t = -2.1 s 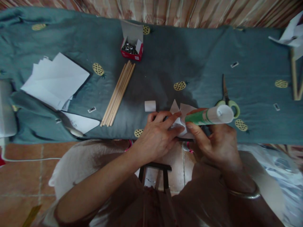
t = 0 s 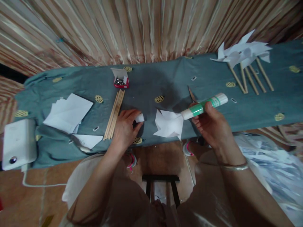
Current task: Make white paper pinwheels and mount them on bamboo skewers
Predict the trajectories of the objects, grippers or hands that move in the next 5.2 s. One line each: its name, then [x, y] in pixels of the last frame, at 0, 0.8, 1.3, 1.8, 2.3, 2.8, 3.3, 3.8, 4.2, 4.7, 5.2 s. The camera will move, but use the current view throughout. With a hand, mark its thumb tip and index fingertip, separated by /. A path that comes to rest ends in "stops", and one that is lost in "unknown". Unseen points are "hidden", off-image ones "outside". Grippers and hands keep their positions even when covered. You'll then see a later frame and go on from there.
green and white glue stick: [204, 107] [176, 112] [174, 116] [166, 118] [141, 104] stops
white glue stick cap: [140, 118] [150, 119] [152, 122] [150, 124] [131, 114] stops
left hand: [141, 121]/[141, 112] [155, 124]/[153, 114] [156, 127]/[155, 115] [158, 128]/[156, 118] [139, 113]/[136, 111] [158, 128]/[157, 119] [168, 139]/[167, 127] [167, 135]/[168, 135] [166, 135]/[168, 136] [167, 136]/[171, 133] [169, 136]/[170, 135]
right hand: [203, 103]/[197, 107] [177, 113]/[176, 113] [175, 116]/[175, 116] [167, 118]/[170, 124] [181, 112]/[179, 107] [183, 127]/[180, 122] [179, 137]/[173, 126] [176, 133]/[173, 133] [173, 129]/[171, 130] [171, 128]/[170, 129] [170, 128]/[172, 129]

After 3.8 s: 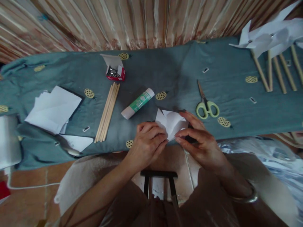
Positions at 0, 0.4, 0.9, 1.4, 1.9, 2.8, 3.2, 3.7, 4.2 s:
left hand: [168, 140]/[169, 140] [167, 141]/[170, 141] [169, 141]/[173, 138] [170, 142]/[172, 140] [170, 142]/[172, 141] [154, 130]/[163, 125] [157, 130]/[163, 127] [165, 131]/[167, 129] [166, 128]/[168, 126]
right hand: [179, 138]/[175, 139] [175, 134]/[174, 134] [173, 132]/[173, 134] [172, 132]/[174, 132] [172, 132]/[173, 131] [176, 136]/[167, 130] [179, 138]/[169, 129] [184, 140]/[174, 134] [182, 140]/[174, 134]

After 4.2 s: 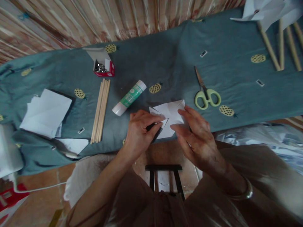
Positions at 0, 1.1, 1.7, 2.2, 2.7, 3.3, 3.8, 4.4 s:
right hand: [180, 134]/[171, 129] [179, 134]/[168, 128] [179, 131]/[166, 121] [175, 129]/[162, 120] [173, 130]/[161, 123] [177, 110]/[171, 99] [175, 114]/[174, 107] [173, 117]/[175, 114]

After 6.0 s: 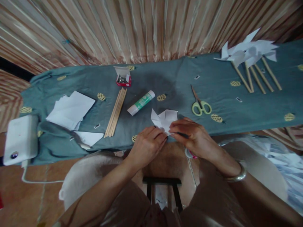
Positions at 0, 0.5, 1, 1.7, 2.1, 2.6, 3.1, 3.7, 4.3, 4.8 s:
left hand: [166, 139]/[166, 137] [163, 141]/[168, 132] [163, 136]/[166, 132] stops
right hand: [172, 134]/[168, 135] [170, 129]/[168, 131] [169, 127]/[168, 130] [170, 128]/[168, 130] [173, 129]/[165, 127] [171, 130]/[163, 127] [169, 132]/[162, 126] [173, 131]/[162, 124] [178, 127]/[169, 117] [176, 116]/[174, 114]

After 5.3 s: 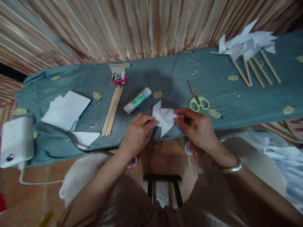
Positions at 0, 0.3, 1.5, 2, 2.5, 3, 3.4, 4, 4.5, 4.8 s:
right hand: [176, 119]/[173, 114] [176, 125]/[173, 123] [176, 125]/[172, 125] [168, 123]/[168, 124] [168, 123]/[167, 125] [167, 123]/[167, 125] [167, 123]/[167, 125] [167, 123]/[167, 124] [168, 123]/[166, 123] [167, 123]/[163, 123]

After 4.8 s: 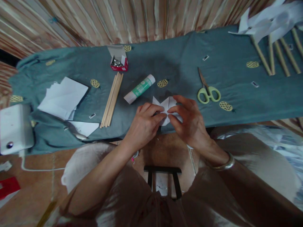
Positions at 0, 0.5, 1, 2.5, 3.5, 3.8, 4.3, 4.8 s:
left hand: [162, 119]/[168, 117] [161, 118]/[167, 116] [157, 113]/[165, 111] [156, 112]/[166, 110] [158, 112]/[166, 112] stops
right hand: [170, 115]/[167, 115] [175, 120]/[163, 115] [176, 121]/[166, 113] [177, 119]/[166, 110] [177, 119]/[166, 110] [177, 118]/[166, 111] [178, 118]/[166, 109] [174, 117]/[164, 110]

